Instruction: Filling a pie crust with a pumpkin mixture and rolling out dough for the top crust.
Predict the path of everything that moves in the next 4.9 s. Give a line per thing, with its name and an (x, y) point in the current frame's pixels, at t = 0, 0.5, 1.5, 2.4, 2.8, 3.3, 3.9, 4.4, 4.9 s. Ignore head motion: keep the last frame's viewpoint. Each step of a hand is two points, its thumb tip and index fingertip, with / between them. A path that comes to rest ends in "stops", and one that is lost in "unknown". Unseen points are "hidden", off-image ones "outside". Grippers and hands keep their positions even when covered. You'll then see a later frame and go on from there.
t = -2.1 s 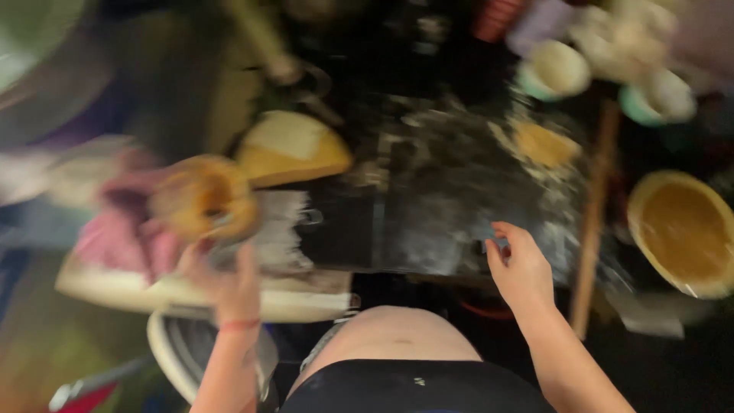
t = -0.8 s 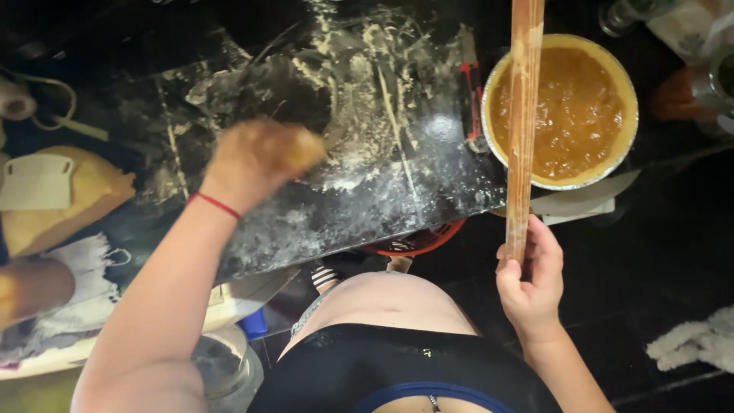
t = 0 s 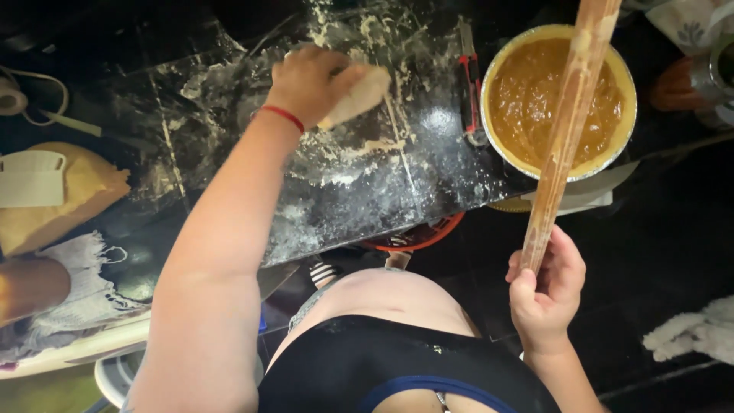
wooden rolling pin: (570, 115) (565, 121) (482, 124) (506, 133) (419, 122) (271, 220) (256, 173) (240, 205) (246, 143)
small piece of pastry dough: (358, 94) (364, 115) (345, 132) (367, 154) (301, 166) stops
left hand: (372, 76)/(342, 108) (365, 119)/(363, 112) (346, 164)/(338, 120) (372, 167)/(366, 123) (304, 160)/(278, 137) (230, 212)/(213, 195) (198, 150)/(175, 127) (217, 214)/(197, 183) (189, 92)/(163, 78)
right hand: (526, 271)/(554, 232) (525, 269)/(553, 229) (481, 251)/(506, 221) (485, 258)/(511, 227) (464, 233)/(475, 212) (389, 211)/(387, 190) (331, 88)/(343, 96) (330, 170)/(332, 138) (316, 38)/(311, 20)

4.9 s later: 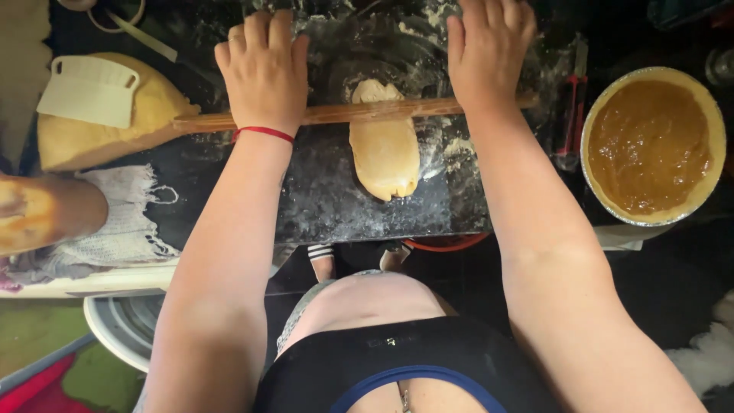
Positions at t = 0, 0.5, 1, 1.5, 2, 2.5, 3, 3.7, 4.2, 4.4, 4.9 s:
wooden rolling pin: (358, 112) (375, 167) (427, 250) (415, 207) (382, 151) (378, 155) (385, 182) (382, 177) (429, 232) (452, 249) (437, 230)
small piece of pastry dough: (383, 140) (383, 140) (380, 142) (381, 163) (378, 151) (378, 151) (378, 151) (378, 151) (390, 170) (433, 151) (391, 141)
left hand: (303, 40)/(285, 17) (361, 159)/(339, 102) (373, 109)/(381, 101) (341, 143)/(347, 129) (297, 107)/(284, 75) (290, 120)/(270, 73) (312, 180)/(288, 139) (317, 167)/(292, 126) (432, 158)/(418, 144) (491, 135)/(486, 117) (383, 115)/(367, 99)
right hand: (453, 17)/outside (443, 186)/(456, 164) (498, 264)/(507, 249) (481, 215)/(491, 196) (454, 124)/(465, 84) (455, 122)/(470, 85) (450, 190)/(479, 142) (444, 187)/(470, 149) (493, 247)/(503, 231) (516, 269)/(526, 252) (514, 246)/(522, 227)

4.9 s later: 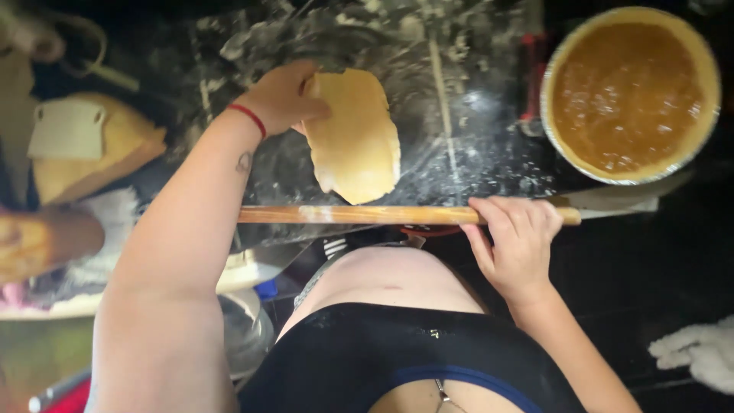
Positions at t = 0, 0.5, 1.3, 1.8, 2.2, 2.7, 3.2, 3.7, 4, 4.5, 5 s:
wooden rolling pin: (390, 215) (339, 188) (345, 199) (322, 98) (329, 129) (350, 175) (396, 245) (389, 226) (360, 219) (338, 190) (338, 194)
small piece of pastry dough: (352, 133) (355, 137) (355, 137) (355, 137) (355, 137) (355, 137) (313, 133) (335, 172) (340, 167) stops
left hand: (326, 109)/(307, 96) (272, 182)/(252, 158) (291, 222)/(273, 192) (261, 58)/(229, 22) (283, 137)/(249, 100) (337, 102)/(319, 36) (273, 98)/(272, 59) (271, 186)/(252, 144) (248, 201)/(227, 165) (242, 137)/(206, 104) (250, 157)/(221, 116)
right hand: (468, 222)/(475, 201) (410, 172)/(414, 137) (428, 187)/(430, 154) (401, 23)/(399, 20) (403, 105)/(409, 66) (421, 177)/(424, 159) (485, 252)/(491, 235) (469, 222)/(470, 203) (430, 218)/(434, 201) (421, 158)/(435, 147) (406, 170)/(414, 133)

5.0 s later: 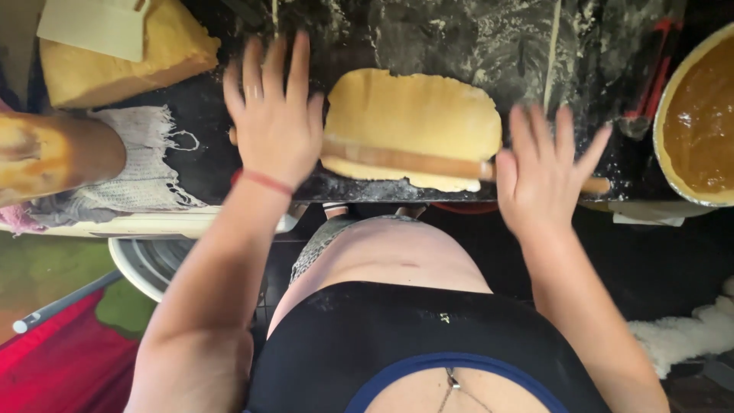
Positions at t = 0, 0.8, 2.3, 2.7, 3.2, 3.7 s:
wooden rolling pin: (419, 162) (423, 167) (423, 154) (421, 153) (451, 78) (552, 111)
left hand: (320, 98)/(302, 40) (288, 157)/(287, 128) (334, 197)/(314, 159) (342, 207)/(326, 171) (343, 140)/(310, 86) (472, 10)/outside
right hand: (506, 151)/(517, 109) (496, 181)/(506, 174) (495, 176)/(499, 169) (499, 173)/(498, 185) (559, 194)/(538, 211) (601, 248)/(565, 252)

